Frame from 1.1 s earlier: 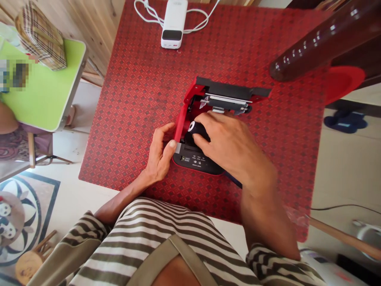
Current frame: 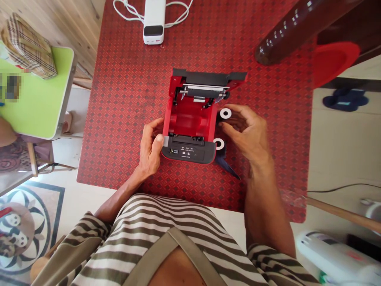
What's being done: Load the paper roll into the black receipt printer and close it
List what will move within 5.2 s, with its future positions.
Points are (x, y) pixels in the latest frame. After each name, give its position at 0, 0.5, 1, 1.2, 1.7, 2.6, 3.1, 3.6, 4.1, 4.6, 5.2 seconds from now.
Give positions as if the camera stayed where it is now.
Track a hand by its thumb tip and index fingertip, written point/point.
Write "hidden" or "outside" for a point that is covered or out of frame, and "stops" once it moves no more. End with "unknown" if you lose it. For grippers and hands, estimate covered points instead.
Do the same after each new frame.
black paper roll with white end: (219, 145) (218, 145) (224, 140) (229, 135) (188, 123) (186, 121) (186, 125) stops
left hand: (158, 137)/(163, 122) (158, 137)/(164, 122) (160, 154)/(157, 120) (178, 190)/(170, 131) (163, 151)/(160, 132) (179, 138)/(183, 139) (183, 136)/(185, 135) (183, 152)/(185, 145) (187, 165)/(190, 151) (184, 164)/(188, 150) (182, 163)/(189, 150)
right hand: (217, 125)/(221, 109) (211, 150)/(209, 139) unknown

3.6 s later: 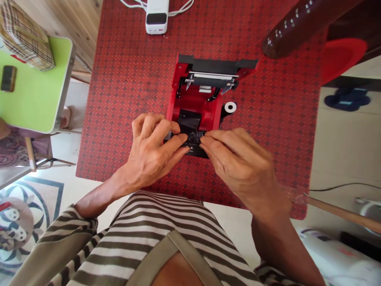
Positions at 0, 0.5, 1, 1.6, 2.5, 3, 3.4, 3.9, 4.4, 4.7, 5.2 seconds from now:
left hand: (186, 146)/(188, 138) (189, 159)/(193, 145) (187, 158)/(191, 144) (184, 158)/(191, 144) (161, 132)/(160, 118) (170, 132)/(167, 115) (170, 133)/(168, 115) (170, 131)/(168, 115) (169, 131)/(167, 115) (168, 133)/(167, 115) (169, 139)/(167, 112)
right hand: (204, 146)/(191, 146) (207, 144)/(192, 137) (212, 97)/(208, 86) (201, 138)/(194, 129) (222, 142)/(219, 121) unknown

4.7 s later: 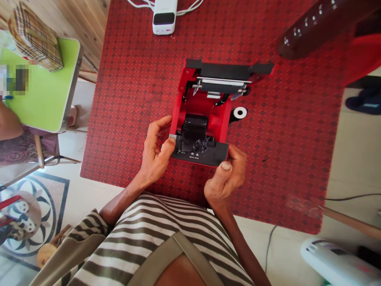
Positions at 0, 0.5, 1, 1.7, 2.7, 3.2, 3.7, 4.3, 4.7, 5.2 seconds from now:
black paper roll with white end: (239, 114) (239, 114) (239, 114) (239, 114) (239, 114) (240, 112) hidden (190, 125) (193, 120) (193, 122)
black paper roll with white end: (196, 125) (196, 125) (192, 123) (245, 128) (235, 137) stops
left hand: (172, 138)/(172, 119) (173, 145)/(172, 116) (181, 163)/(173, 116) (179, 165)/(170, 116) (176, 160)/(171, 117) (176, 160)/(171, 117) (181, 176)/(169, 115) (190, 137)/(195, 136) (194, 141)/(190, 129) (199, 143)/(190, 135)
right hand: (223, 165)/(217, 146) (218, 130)/(208, 120) (190, 119)/(187, 123) (229, 135)/(231, 123) (237, 150)/(234, 125) (226, 119)/(227, 107) (238, 147)/(251, 101) (200, 126)/(190, 124) (196, 122)/(185, 121) (195, 115)/(185, 122)

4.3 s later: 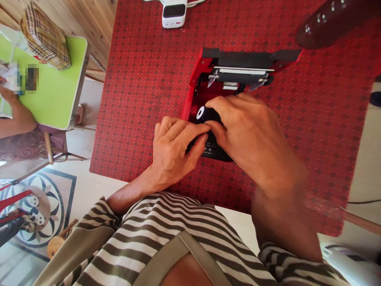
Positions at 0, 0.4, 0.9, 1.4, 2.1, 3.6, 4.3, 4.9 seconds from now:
black paper roll with white end: (208, 116) (207, 114) (206, 116) (208, 115) (205, 117) (216, 114) (218, 118) (216, 121)
left hand: (203, 132)/(208, 131) (207, 136)/(201, 124) (212, 138)/(201, 130) (214, 142)/(200, 128) (217, 148)/(198, 131) (211, 135)/(205, 131) (208, 108)/(205, 120) (204, 108)/(202, 118)
right hand: (212, 120)/(200, 119) (206, 117)/(195, 116) (206, 109)/(194, 117) (206, 122)/(200, 137) (206, 123)/(208, 138) (228, 138)/(207, 143) (225, 141)/(218, 139) (224, 143)/(216, 141)

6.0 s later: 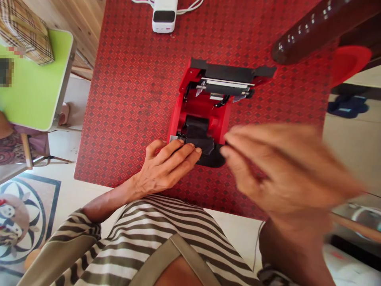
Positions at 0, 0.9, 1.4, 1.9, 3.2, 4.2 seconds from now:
left hand: (189, 158)/(199, 153) (185, 159)/(199, 150) (189, 160)/(197, 151) (167, 165)/(164, 132) (176, 163)/(175, 140) (179, 166)/(173, 143)
right hand: (222, 145)/(215, 135) (208, 143)/(195, 134) (204, 146)/(190, 136) (210, 166)/(234, 145) (202, 164)/(220, 143) (201, 163)/(216, 145)

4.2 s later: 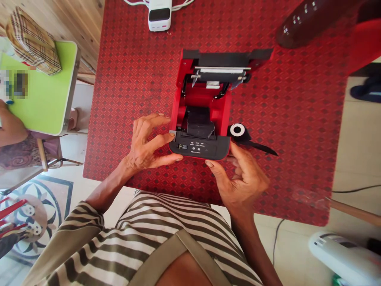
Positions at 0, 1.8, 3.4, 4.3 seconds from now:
black paper roll with white end: (198, 117) (353, 69) (249, 95) (249, 95)
black paper roll with white end: (238, 131) (238, 131) (273, 129) (193, 117)
left hand: (181, 162)/(174, 138) (168, 160)/(171, 110) (165, 158)/(168, 110) (170, 159)/(170, 112)
right hand: (204, 158)/(218, 139) (225, 113)/(232, 101) (244, 135)/(242, 106) (193, 113)/(186, 117)

